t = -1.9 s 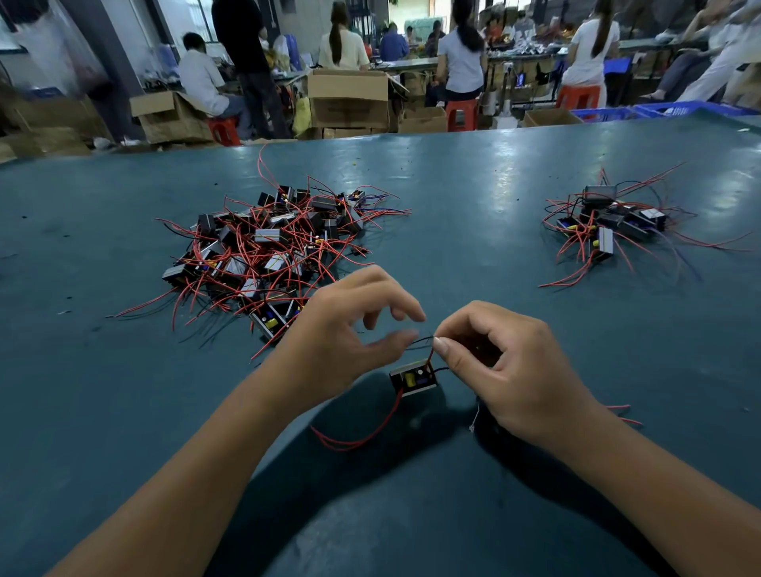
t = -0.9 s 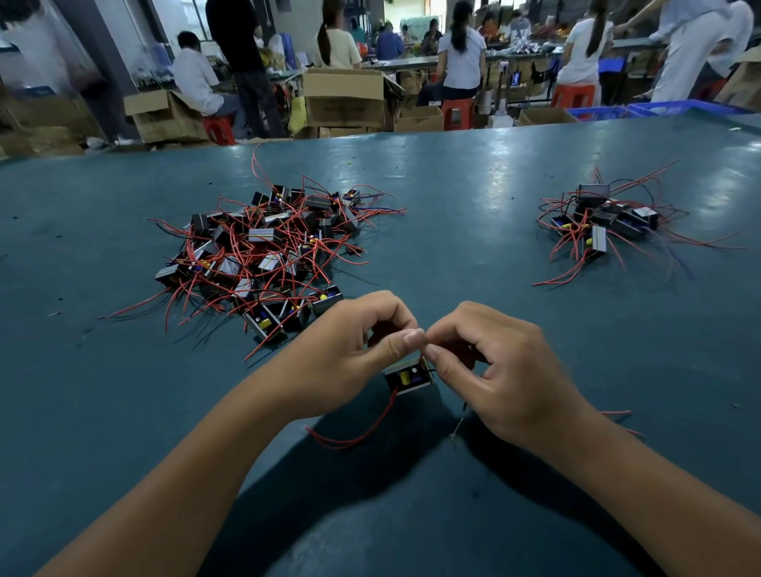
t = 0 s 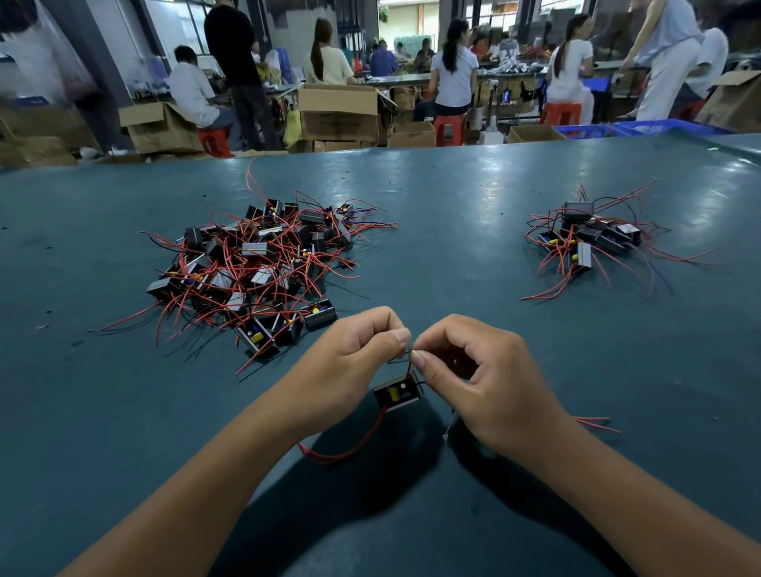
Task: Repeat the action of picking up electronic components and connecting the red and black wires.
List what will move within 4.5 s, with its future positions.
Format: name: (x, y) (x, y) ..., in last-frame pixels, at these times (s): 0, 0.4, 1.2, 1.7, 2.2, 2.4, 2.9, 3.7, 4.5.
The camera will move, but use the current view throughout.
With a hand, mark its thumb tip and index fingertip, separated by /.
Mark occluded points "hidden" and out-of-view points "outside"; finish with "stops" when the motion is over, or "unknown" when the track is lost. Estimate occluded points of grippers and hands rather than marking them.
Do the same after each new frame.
black electronic module with red and black wires: (397, 393) (391, 389) (391, 374) (398, 384) (395, 378) (396, 380) (400, 385) (404, 387) (408, 388)
left hand: (408, 333)/(403, 358) (414, 360)/(401, 361) (424, 386)/(422, 357) (452, 371)/(445, 352) (438, 370)/(437, 352) (433, 364)/(432, 342) (424, 363)/(426, 366) (419, 362)/(417, 363) (425, 364)/(421, 368)
right hand: (414, 353)/(416, 359) (423, 343)/(426, 350) (471, 319)/(458, 316) (449, 357)/(444, 362) (466, 326)/(469, 339) (459, 329)/(462, 342) (433, 332)/(434, 345) (430, 346)/(428, 350) (445, 341)/(448, 360)

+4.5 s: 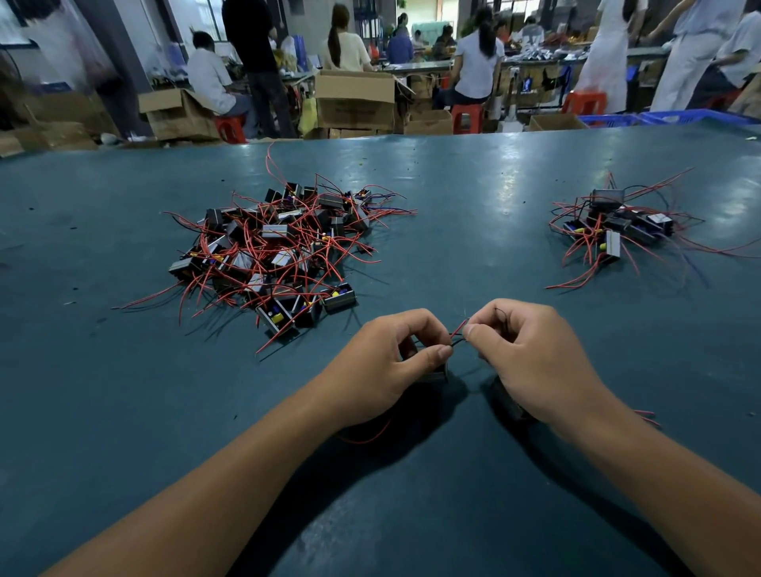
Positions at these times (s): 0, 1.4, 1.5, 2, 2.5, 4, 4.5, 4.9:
left hand: (449, 348)/(444, 352) (443, 345)/(438, 351) (442, 345)/(437, 350) (443, 352)/(440, 354) (441, 348)/(436, 352) (430, 329)/(433, 345) (430, 337)/(430, 352) (440, 321)/(441, 336)
right hand: (469, 327)/(472, 345) (481, 295)/(464, 318) (475, 303)/(453, 298) (463, 327)/(465, 337) (454, 332)/(452, 343) (448, 333)/(456, 344) (446, 342)/(451, 350) (451, 333)/(456, 341)

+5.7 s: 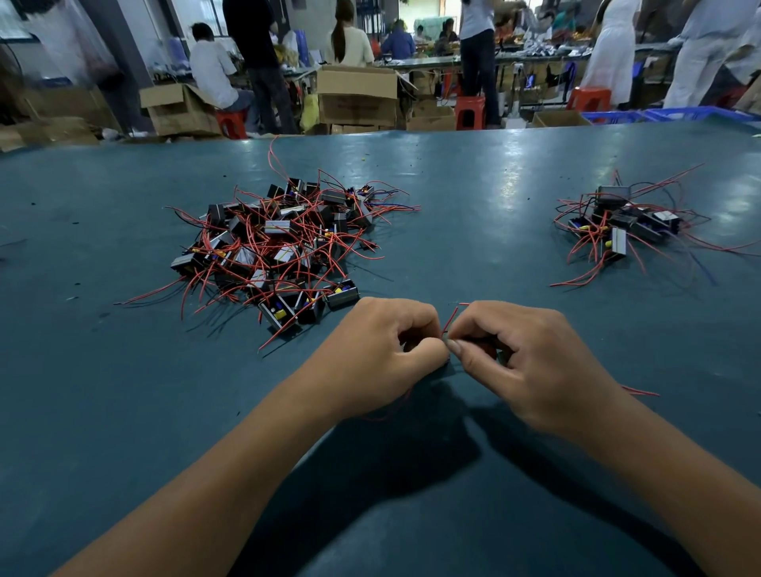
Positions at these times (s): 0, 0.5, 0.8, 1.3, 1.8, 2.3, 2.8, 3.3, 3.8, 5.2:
left hand: (432, 342)/(426, 358) (440, 336)/(435, 337) (444, 332)/(439, 332) (446, 330)/(447, 335) (447, 330)/(449, 339) (450, 338)/(449, 361) (445, 344)/(444, 358) (447, 344)/(443, 358) (445, 343)/(448, 357) (449, 317)/(441, 317)
right hand: (452, 344)/(457, 351) (456, 339)/(460, 349) (454, 334)/(461, 348) (467, 337)/(469, 346) (460, 339)/(461, 351) (460, 349)/(457, 356) (458, 354)/(460, 362) (456, 357)/(458, 366) (475, 317)/(478, 327) (469, 324)/(474, 339)

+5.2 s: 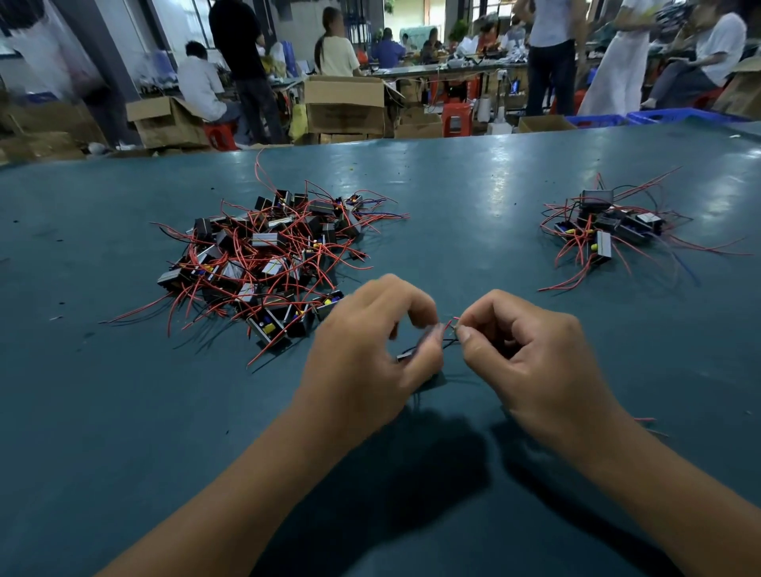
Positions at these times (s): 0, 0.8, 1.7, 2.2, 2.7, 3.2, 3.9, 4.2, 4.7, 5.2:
black electronic module with red and black wires: hidden (511, 424) (512, 432) (511, 421) (505, 412) (506, 442) (503, 455) (508, 453) (519, 430) hidden
left hand: (437, 325)/(429, 325) (447, 330)/(433, 333) (430, 351)/(422, 359) (446, 332)/(440, 342) (440, 330)/(446, 357) (441, 327)/(447, 320) (433, 328)/(436, 331) (435, 323)/(432, 330) (448, 328)/(440, 331) (445, 342)/(436, 352)
right hand: (458, 331)/(463, 346) (449, 337)/(455, 352) (442, 354)/(450, 362) (452, 338)/(459, 351) (455, 336)/(458, 348) (454, 317)/(457, 335) (448, 328)/(453, 346) (450, 327)/(455, 345) (456, 331)/(463, 348) (454, 341)/(460, 347)

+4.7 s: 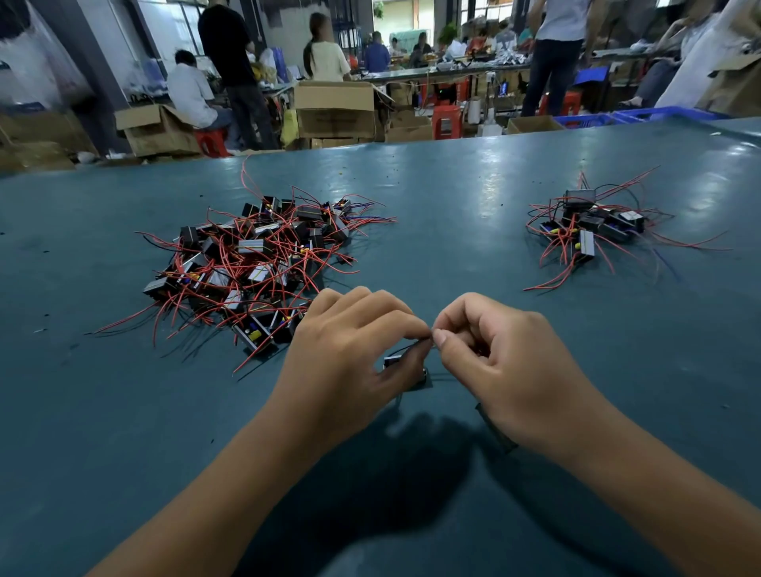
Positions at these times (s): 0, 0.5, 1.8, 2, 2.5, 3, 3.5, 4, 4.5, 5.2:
black electronic module with red and black wires: (496, 429) hidden hidden (522, 414) (511, 416) (500, 416) (479, 428) (480, 445) (494, 454) (490, 429)
left hand: (427, 330)/(419, 334) (423, 344)/(416, 354) (401, 321)/(409, 327) (424, 328)/(429, 326) (418, 325)/(420, 330) (435, 326)/(431, 335) (420, 327)/(429, 332) (423, 332)/(426, 332) (422, 330)/(425, 336) (419, 344)/(411, 356)
right hand: (434, 333)/(440, 350) (433, 343)/(438, 349) (459, 334)/(467, 349) (447, 340)/(452, 357) (444, 339)/(444, 354) (437, 330)/(439, 343) (428, 323)/(438, 333) (430, 326)/(436, 338) (440, 350)/(450, 355) (423, 362)/(432, 371)

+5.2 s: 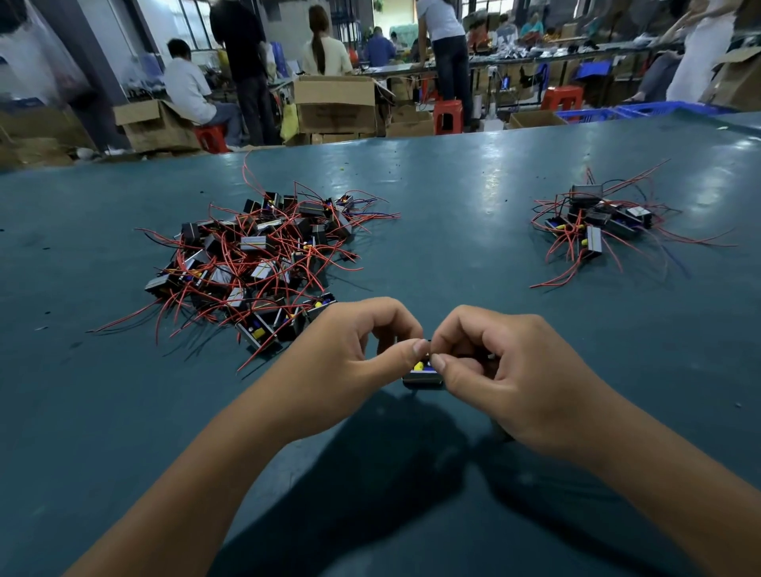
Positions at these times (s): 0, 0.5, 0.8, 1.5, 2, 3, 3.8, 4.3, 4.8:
left hand: (429, 343)/(421, 356) (431, 353)/(433, 353) (428, 358)/(430, 350) (422, 352)/(420, 353) (412, 348)/(405, 352) (435, 342)/(429, 350) (434, 341)/(434, 346) (440, 336)/(434, 348) (437, 340)/(439, 349)
right hand: (433, 362)/(442, 370) (437, 360)/(443, 367) (433, 355)/(444, 367) (435, 365)/(447, 376) (433, 370)/(445, 379) (439, 342)/(440, 348) (449, 341)/(448, 361) (445, 336)/(449, 347) (446, 337)/(453, 355)

